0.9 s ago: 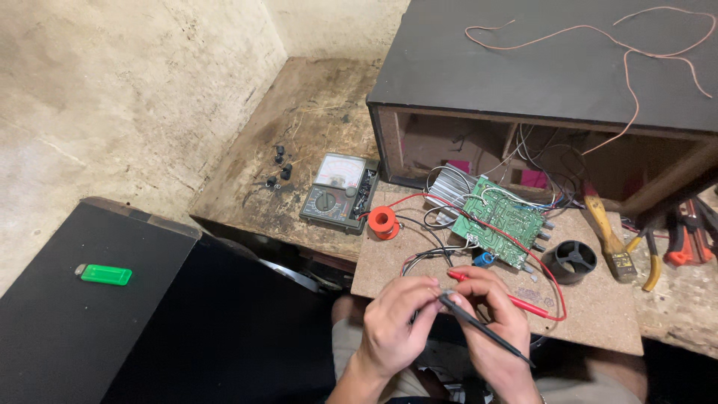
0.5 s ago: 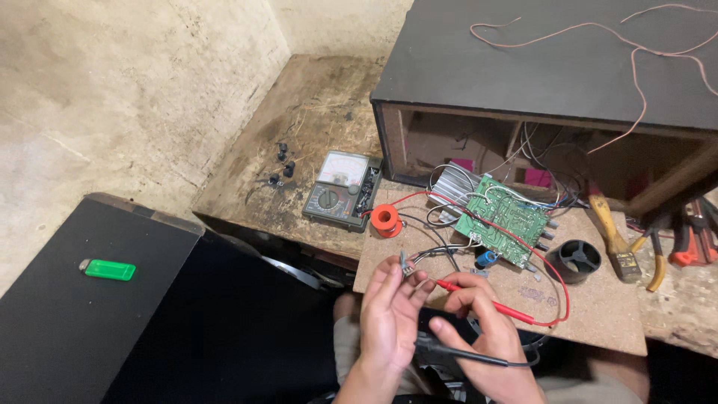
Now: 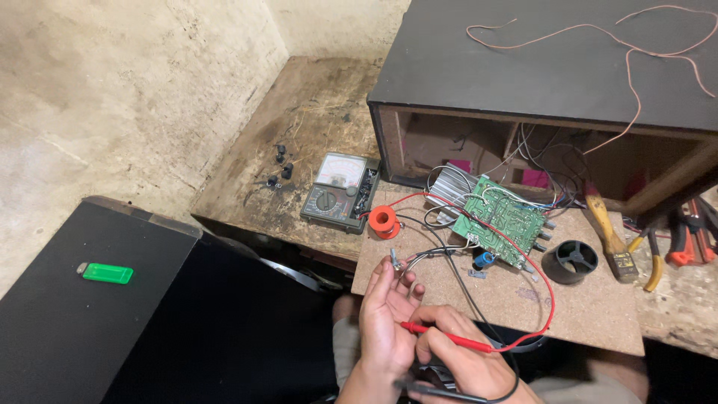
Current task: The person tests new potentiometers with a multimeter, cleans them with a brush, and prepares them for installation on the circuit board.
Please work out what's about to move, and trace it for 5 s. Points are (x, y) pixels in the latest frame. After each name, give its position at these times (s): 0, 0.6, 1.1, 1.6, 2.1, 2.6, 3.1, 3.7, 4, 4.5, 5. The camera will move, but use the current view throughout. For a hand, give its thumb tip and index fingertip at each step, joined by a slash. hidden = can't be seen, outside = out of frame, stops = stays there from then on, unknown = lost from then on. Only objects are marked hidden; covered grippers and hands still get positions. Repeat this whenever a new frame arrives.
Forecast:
small metal potentiometer: (396, 265) (388, 295) (434, 301) (398, 268) (411, 273) (433, 288) (434, 288) (437, 287) (442, 286) (374, 257) (521, 353)
red multimeter probe: (451, 338) (486, 303) (463, 309) (481, 320) (456, 325) (512, 314) (505, 312) (506, 311) (513, 314) (427, 358) hidden
black multimeter probe: (441, 393) (462, 360) (446, 351) (445, 334) (436, 356) (487, 344) (479, 340) (478, 337) (484, 339) (436, 384) hidden
left hand: (388, 267)/(389, 263) (379, 299)/(379, 288) (438, 315)/(416, 296) (396, 277)/(381, 252) (410, 277)/(413, 270) (430, 293)/(431, 279) (432, 295)/(431, 278) (435, 291)/(434, 278) (439, 292)/(439, 279) (371, 266)/(371, 245) (525, 362)/(525, 321)
right hand: (409, 395)/(426, 358) (447, 301)/(451, 303) (422, 324)/(431, 316) (437, 333)/(439, 331) (411, 349)/(435, 351) (459, 315)/(474, 333) (451, 312)/(466, 330) (451, 307)/(466, 327) (457, 308)/(472, 328) (413, 388)/(436, 382) (554, 380)/(548, 344)

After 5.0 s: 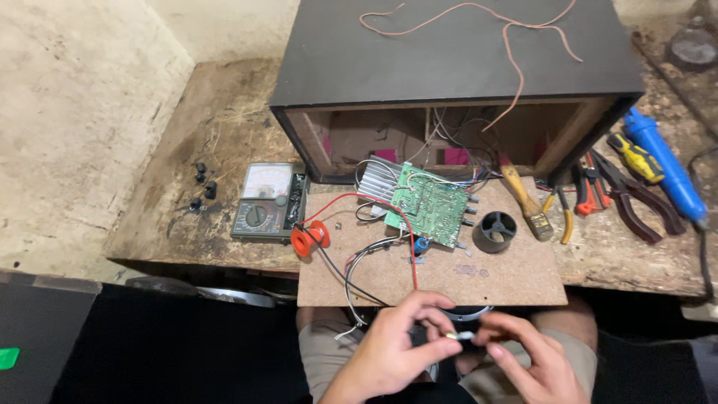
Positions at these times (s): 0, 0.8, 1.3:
small metal potentiometer: (459, 336) (337, 214) (352, 59)
left hand: (459, 348)/(454, 307) (337, 220)/(338, 203) (372, 59)/(325, 18)
right hand: (494, 352)/(486, 318) (528, 268)/(526, 257) (527, 266)/(528, 253)

